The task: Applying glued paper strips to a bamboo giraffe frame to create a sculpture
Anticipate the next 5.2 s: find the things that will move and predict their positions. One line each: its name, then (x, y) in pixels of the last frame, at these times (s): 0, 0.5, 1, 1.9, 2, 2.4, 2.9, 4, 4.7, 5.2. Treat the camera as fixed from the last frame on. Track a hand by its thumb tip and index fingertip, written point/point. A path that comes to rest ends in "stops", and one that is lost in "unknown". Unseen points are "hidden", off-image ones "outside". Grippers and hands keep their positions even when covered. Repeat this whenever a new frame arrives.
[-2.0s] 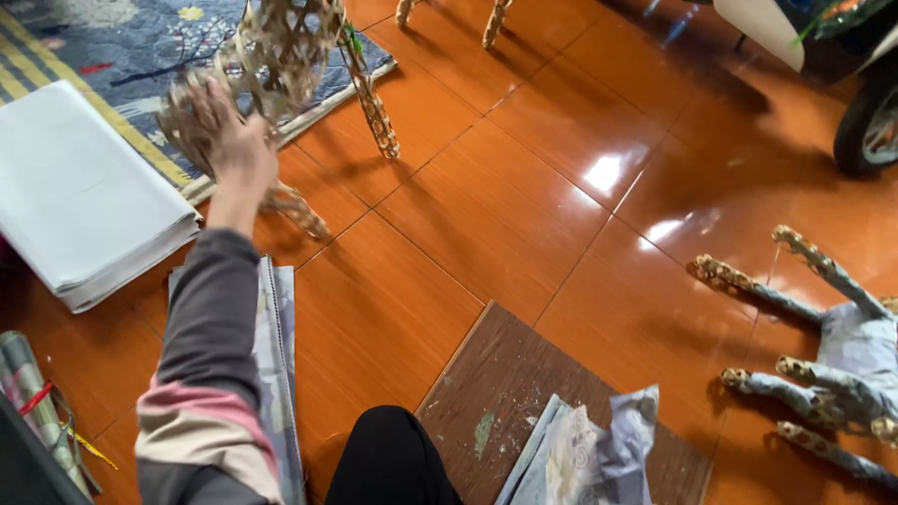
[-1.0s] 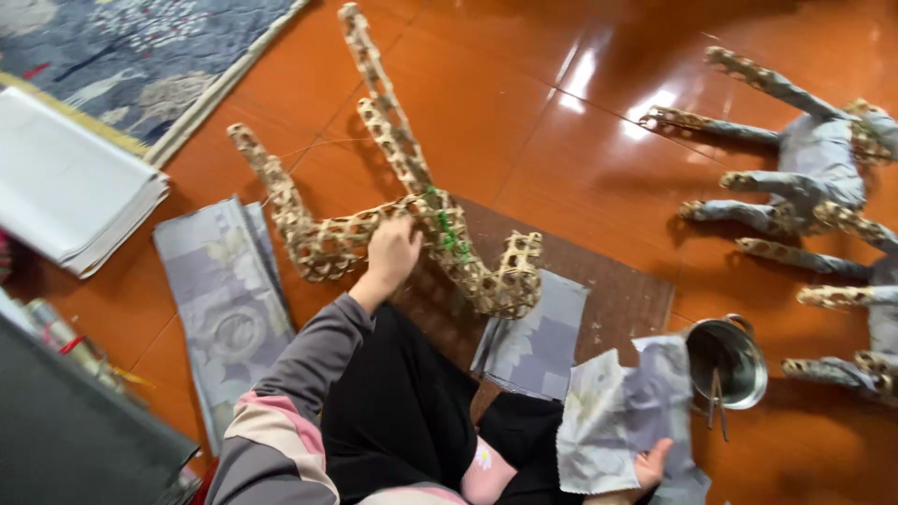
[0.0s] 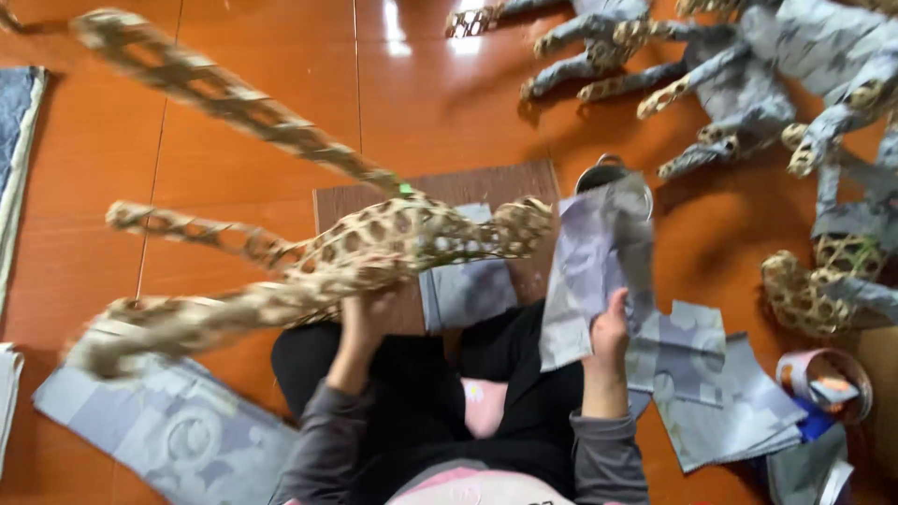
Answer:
woven bamboo giraffe frame: (372, 252) (398, 270) (389, 270) (384, 269) (383, 267) (390, 261) (394, 262) (389, 250) stops
glued grey patterned paper sheet: (596, 274) (484, 258) (465, 265) (465, 260) (461, 258) (465, 252) (456, 246) (463, 231) (464, 233) (455, 233)
left hand: (405, 272)/(392, 264) (447, 341)/(450, 318) (416, 245)/(412, 234) (402, 251)/(400, 251) (402, 248)/(400, 249) (413, 252)/(410, 255) (407, 245)/(399, 235) (452, 230)/(447, 202) (439, 206)/(444, 200) (423, 209)/(425, 199)
right hand: (612, 273)/(588, 268) (465, 286)/(442, 287) (444, 332)/(426, 265) (530, 222)/(531, 240) (528, 221)/(530, 231) (514, 207)/(526, 217) (454, 275)/(453, 226) (453, 252)/(451, 203) (448, 245)/(455, 200) (447, 251)/(457, 209)

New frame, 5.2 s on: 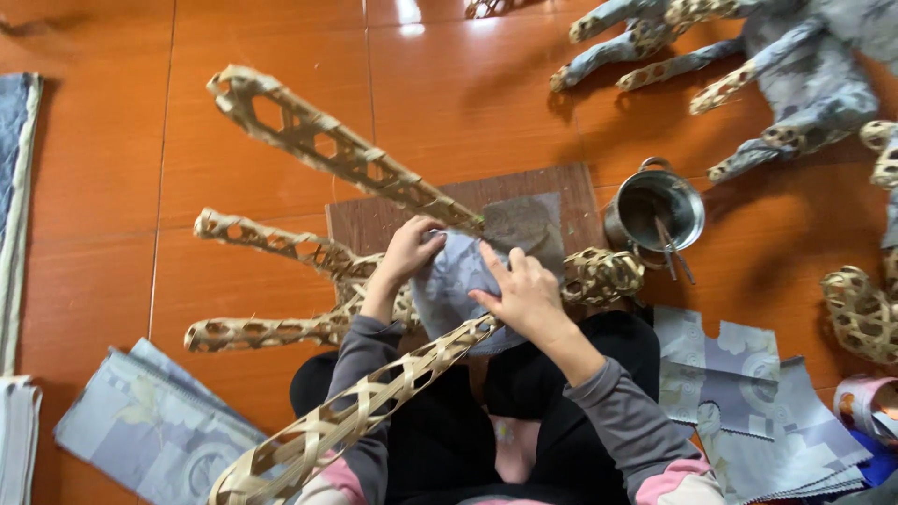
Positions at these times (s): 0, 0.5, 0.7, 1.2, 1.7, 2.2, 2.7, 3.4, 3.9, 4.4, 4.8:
left hand: (444, 240)/(446, 227) (444, 234)/(442, 229) (435, 216)/(444, 233) (439, 234)/(440, 221) (445, 241)/(455, 234) (452, 245)/(459, 238) (448, 234)/(454, 236) (452, 250)/(453, 256) (439, 236)/(448, 237) (409, 212)/(413, 213) (445, 284)/(455, 271)

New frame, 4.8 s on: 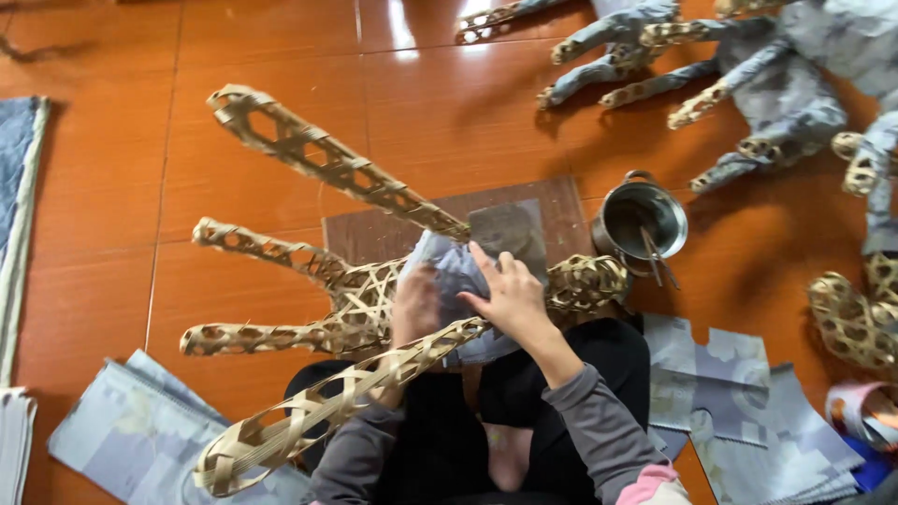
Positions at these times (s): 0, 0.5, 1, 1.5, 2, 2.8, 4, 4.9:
woven bamboo giraffe frame: (407, 302) (401, 301) (400, 299) (394, 301) (406, 297) (406, 282) (410, 295) (414, 305)
glued grey patterned paper sheet: (470, 278) (461, 281) (461, 280) (468, 278) (470, 269) (473, 258) (466, 281) (470, 289)
left hand: (431, 289)/(441, 276) (410, 223)/(430, 230) (425, 243)/(423, 228) (461, 267)/(462, 246) (443, 232)/(456, 238) (493, 317)/(473, 284) (331, 189)/(312, 164) (331, 208)/(341, 198)
right hand: (461, 297)/(471, 244) (461, 300)/(475, 251) (460, 300)/(474, 250) (461, 300)/(475, 248) (460, 283)/(479, 231) (463, 235)/(477, 199) (468, 278)/(483, 239) (469, 272)/(483, 238)

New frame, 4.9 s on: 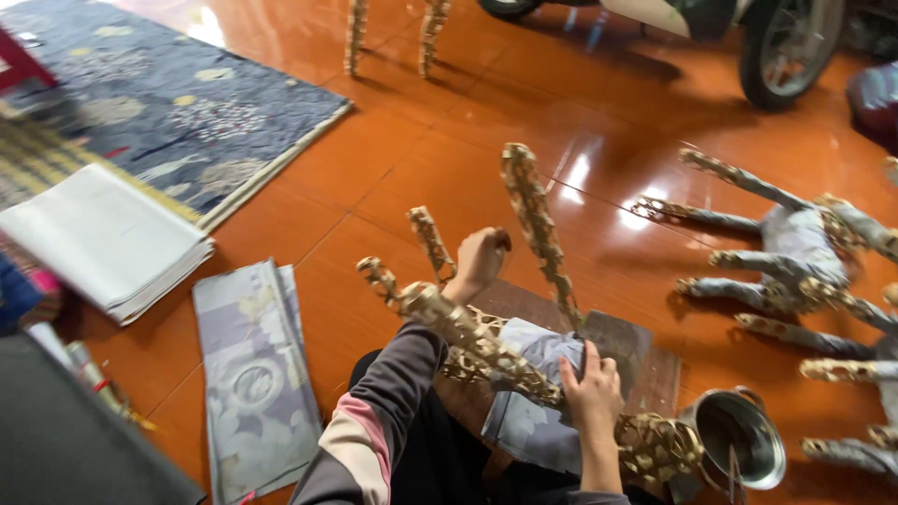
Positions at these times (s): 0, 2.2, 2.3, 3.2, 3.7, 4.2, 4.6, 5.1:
woven bamboo giraffe frame: (502, 358) (504, 366) (508, 365) (515, 378) (510, 379) (505, 372) (522, 372) (535, 376)
glued grey patterned paper sheet: (554, 376) (559, 398) (561, 398) (556, 406) (554, 406) (551, 403) (559, 399) (569, 405)
left hand: (498, 250)/(508, 248) (551, 370)/(548, 370) (555, 370)/(544, 364) (551, 372)/(575, 380) (551, 373)/(571, 377) (549, 363)/(573, 371) (582, 374)/(586, 357) (591, 379)/(605, 366)
right hand: (564, 360)/(588, 344) (596, 419)/(608, 401) (602, 417)/(611, 402) (609, 374)/(607, 388) (609, 376)/(609, 381) (618, 390)/(618, 367) (588, 390)/(599, 362) (610, 378)/(591, 361)

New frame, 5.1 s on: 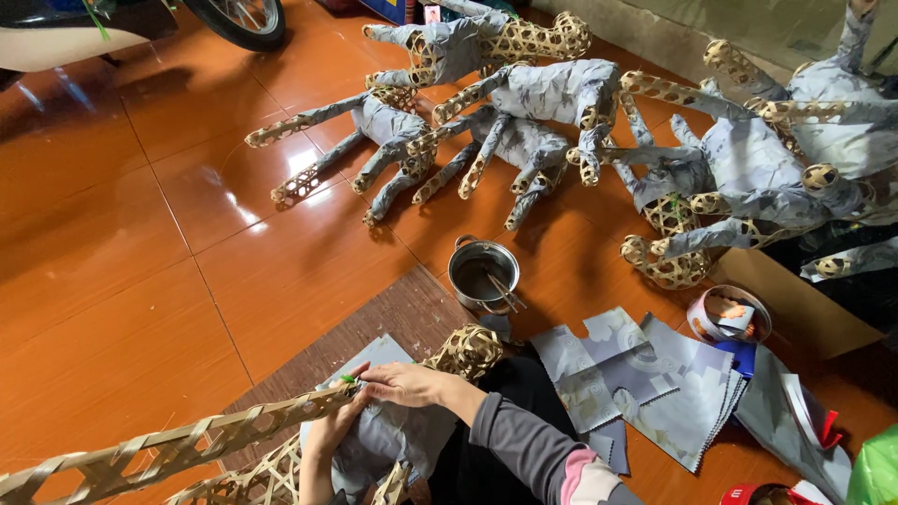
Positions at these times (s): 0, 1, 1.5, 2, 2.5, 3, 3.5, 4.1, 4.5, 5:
woven bamboo giraffe frame: (337, 449) (295, 416) (275, 456) (251, 490) (264, 489) (286, 475) (294, 469) (279, 456) (99, 484) (195, 493)
glued grey patterned paper sheet: (379, 428) (310, 404) (293, 430) (256, 474) (264, 479) (287, 465) (298, 456) (282, 442) outside outside
left hand: (368, 392)/(367, 365) (269, 377)/(250, 372) outside/(170, 463) outside/(156, 502) outside/(181, 489) outside/(198, 477) outside/(203, 477) (190, 497)/(195, 460) outside/(66, 479) outside
right hand: (366, 387)/(356, 376) (451, 379)/(431, 373) (402, 484)/(389, 426) outside/(327, 503) outside (354, 491)/(360, 492) (356, 488)/(345, 499) outside/(353, 464) outside/(373, 463) outside

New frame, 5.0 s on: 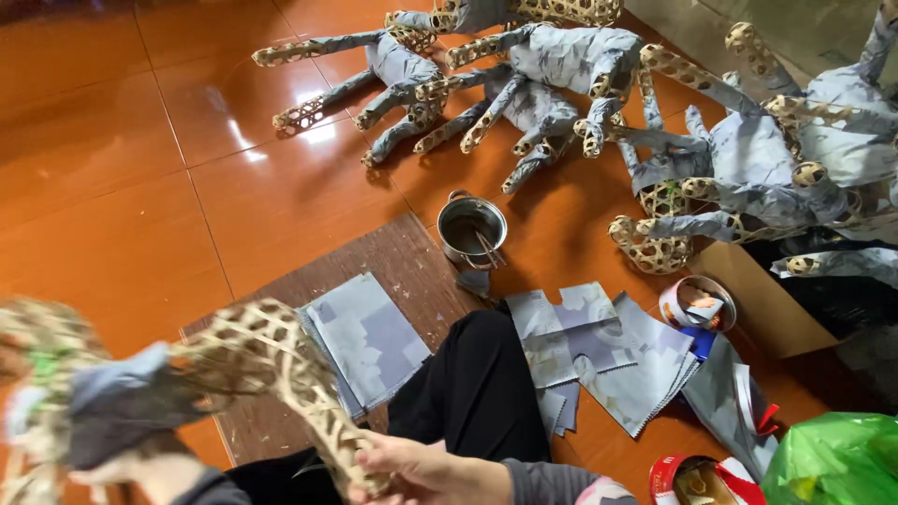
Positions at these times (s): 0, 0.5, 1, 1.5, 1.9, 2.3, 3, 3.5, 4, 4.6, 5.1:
woven bamboo giraffe frame: (175, 379) (156, 321) (126, 292) stops
glued grey patterned paper sheet: (126, 400) (119, 332) (97, 303) stops
flat grey patterned paper sheet: (368, 338) (368, 338) (368, 338) (368, 331) (362, 327) (341, 332) (342, 334) (353, 332) stops
metal glue pot with chopsticks: (471, 230) (471, 230) (471, 230) (471, 230) (471, 230) (471, 230) (443, 214) (399, 227) (397, 235) stops
left hand: outside/(149, 477) (143, 405)/(174, 393) (141, 429)/(149, 431) (333, 383)/(333, 378) (349, 375)/(344, 379) (332, 381)/(326, 382) (338, 384)/(325, 380) (321, 383)/(314, 388) stops
right hand: (362, 457)/(346, 451) (260, 392)/(263, 427) (323, 396)/(324, 378) (370, 369)/(368, 364) (352, 376)/(353, 379) (487, 265)/(486, 268) (453, 249)/(461, 245) (412, 271)/(417, 267) (455, 237)/(431, 227) (462, 244)/(434, 237) (464, 235)/(445, 230)

